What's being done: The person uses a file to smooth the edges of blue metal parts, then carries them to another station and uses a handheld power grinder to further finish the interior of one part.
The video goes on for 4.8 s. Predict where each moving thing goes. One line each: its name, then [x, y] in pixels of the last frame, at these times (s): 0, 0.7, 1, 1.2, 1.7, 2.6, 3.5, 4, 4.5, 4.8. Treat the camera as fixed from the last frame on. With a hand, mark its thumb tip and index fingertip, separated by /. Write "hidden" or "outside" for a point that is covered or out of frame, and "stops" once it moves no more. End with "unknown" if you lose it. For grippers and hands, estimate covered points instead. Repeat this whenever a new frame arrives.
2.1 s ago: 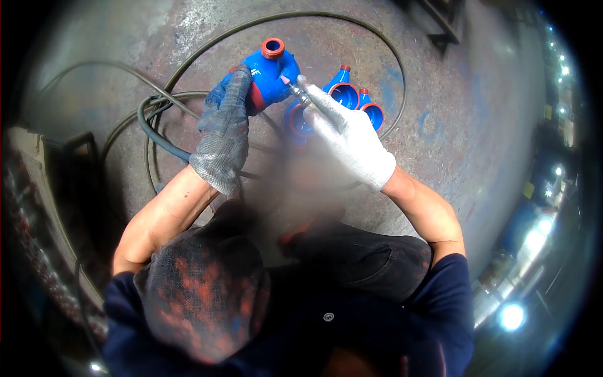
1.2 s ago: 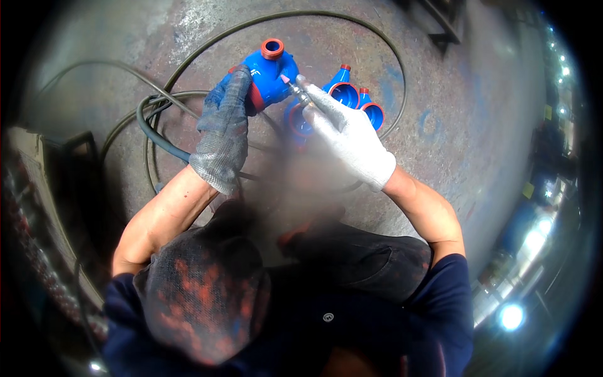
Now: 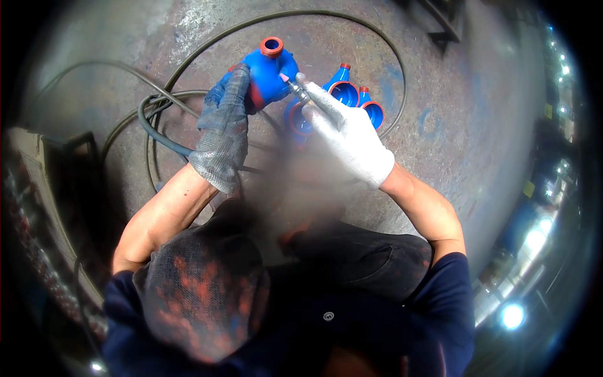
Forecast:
pneumatic die grinder with pink tip: [315, 104] [314, 105] [315, 105] [315, 106] [315, 109] [328, 112] stops
left hand: [257, 99]/[248, 68] [257, 100]/[247, 68] [257, 97]/[250, 68] [252, 81]/[260, 66] [260, 87]/[265, 67] [262, 104]/[258, 68] stops
right hand: [310, 115]/[304, 82] [310, 115]/[303, 80] [312, 115]/[305, 82] [312, 116]/[305, 82] [311, 118]/[305, 83] [324, 124]/[315, 91] [322, 122]/[312, 88] stops

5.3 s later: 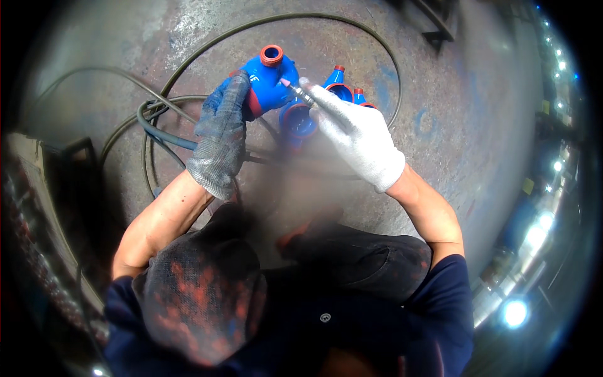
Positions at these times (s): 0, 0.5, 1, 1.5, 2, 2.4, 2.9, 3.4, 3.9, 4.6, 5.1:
blue metal housing with red threaded ends: [269, 82] [269, 82] [270, 82] [270, 83] [270, 84] [271, 83] [263, 86] [256, 39] [276, 37] stops
blue metal housing with red threaded ends: [298, 122] [298, 122] [298, 122] [298, 122] [298, 122] [298, 122] [298, 122] [298, 122] [292, 118] [299, 112] [294, 108]
pneumatic die grinder with pink tip: [322, 108] [319, 111] [318, 111] [326, 107] [318, 113] [380, 83] [399, 96] [397, 119] [414, 123] [385, 122] [382, 124]
left hand: [257, 110]/[252, 75] [256, 109]/[253, 75] [259, 110]/[255, 75] [259, 110]/[253, 76] [262, 112]/[255, 75] [241, 80]/[249, 73] [277, 91]/[266, 78] [263, 54]/[251, 41] [285, 120]/[275, 104] [279, 111]/[289, 106] [286, 126]/[296, 104]
right hand: [316, 121]/[306, 89] [316, 122]/[306, 87] [316, 121]/[307, 87] [317, 119]/[307, 86] [316, 120]/[307, 88] [371, 88]/[373, 57] [397, 94]/[392, 69] [399, 123]/[393, 96] [424, 122]/[403, 99] [390, 118]/[367, 108] [367, 127]/[351, 115]

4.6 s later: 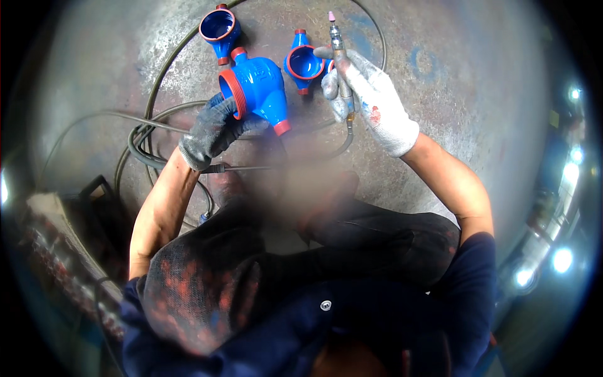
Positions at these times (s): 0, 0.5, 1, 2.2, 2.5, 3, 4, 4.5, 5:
blue metal housing with red threaded ends: [256, 89] [249, 87] [243, 88] [222, 91] stops
pneumatic die grinder with pink tip: [342, 66] [341, 69] [331, 72] [284, 93] [283, 95] [281, 99] stops
left hand: [240, 95]/[256, 87] [255, 107]/[258, 83] [229, 84]/[230, 60] [215, 91]/[207, 65] stops
right hand: [342, 58]/[320, 59] [320, 78]/[306, 72] [327, 79]/[301, 62] [287, 104]/[271, 76] [287, 106]/[272, 79] [284, 108]/[266, 80] [284, 112]/[266, 81] stops

